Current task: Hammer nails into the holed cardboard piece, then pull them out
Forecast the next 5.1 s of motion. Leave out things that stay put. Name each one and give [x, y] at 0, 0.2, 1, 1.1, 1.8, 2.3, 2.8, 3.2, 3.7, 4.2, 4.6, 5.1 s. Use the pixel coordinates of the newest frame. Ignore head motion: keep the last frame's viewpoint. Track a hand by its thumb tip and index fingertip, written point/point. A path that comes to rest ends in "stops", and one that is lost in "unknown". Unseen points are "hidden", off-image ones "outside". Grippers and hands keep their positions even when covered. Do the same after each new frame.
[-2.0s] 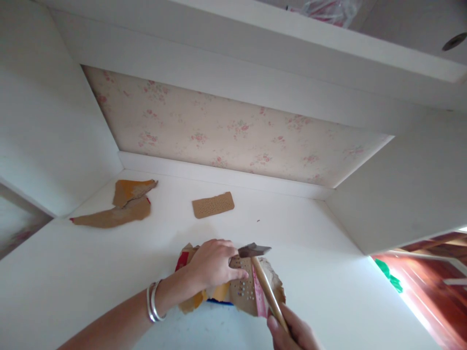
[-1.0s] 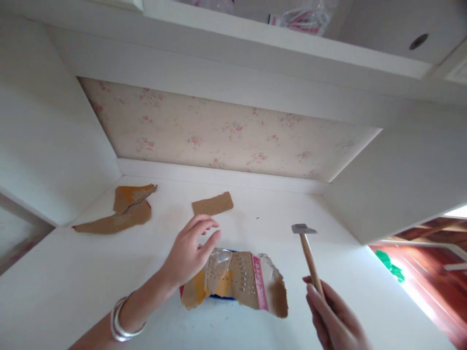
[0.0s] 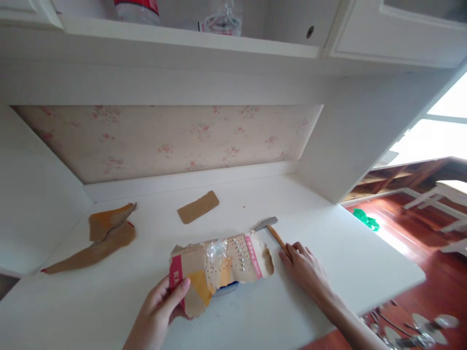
holed cardboard piece with red stripes: [220, 267] [217, 256] [201, 209] [206, 206] [209, 210] [207, 210] [194, 214] stops
left hand: [190, 280]/[193, 282] [175, 275]/[181, 268] [182, 226]/[180, 222] [187, 224]/[185, 220] [182, 224]/[188, 221] [210, 219]/[210, 225] [199, 215]/[200, 215] [197, 216]/[197, 211] [200, 217]/[205, 217] stops
right hand: [284, 252]/[283, 252] [280, 249]/[276, 246] [234, 237]/[228, 240] [235, 228]/[230, 225] [221, 215]/[221, 213] [216, 219]/[210, 221] [222, 215]/[219, 221] [220, 218]/[220, 227] [219, 219]/[220, 229] [219, 221]/[220, 230] stops

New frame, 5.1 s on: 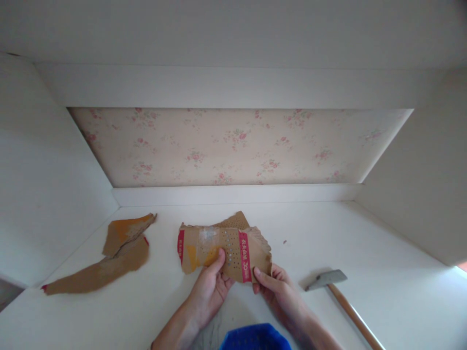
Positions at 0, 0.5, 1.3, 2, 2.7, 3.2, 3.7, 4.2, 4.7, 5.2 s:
right hand: [256, 269]/[259, 287] [258, 267]/[256, 275] [257, 270]/[259, 287] [257, 267]/[258, 280] [256, 268]/[257, 281] [258, 264]/[258, 275] [257, 267]/[259, 280] [257, 266]/[260, 281] [257, 267]/[258, 279] [257, 269]/[261, 288]

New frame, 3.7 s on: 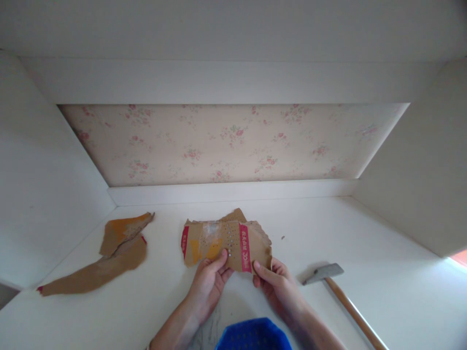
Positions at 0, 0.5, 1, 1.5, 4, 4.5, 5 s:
holed cardboard piece with red stripes: [226, 244] [225, 243] [225, 243] [224, 245] hidden [216, 262] [196, 254]
bunch of small nails: [230, 252] [230, 252] [230, 252] [230, 252] [244, 260] [251, 263] [257, 252]
right hand: [255, 262]/[257, 276] [255, 262]/[258, 276] [255, 262]/[256, 274] [255, 264]/[259, 283] [249, 265]/[244, 268] [253, 264]/[249, 261] [262, 251]/[260, 253]

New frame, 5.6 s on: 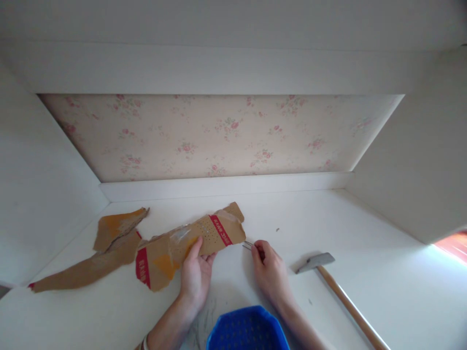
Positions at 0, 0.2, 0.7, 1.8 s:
bunch of small nails: [248, 246] [250, 246] [224, 257] [231, 252]
right hand: [255, 246]/[252, 249] [254, 249]/[251, 248] [232, 257]/[244, 244] [231, 243]/[233, 245]

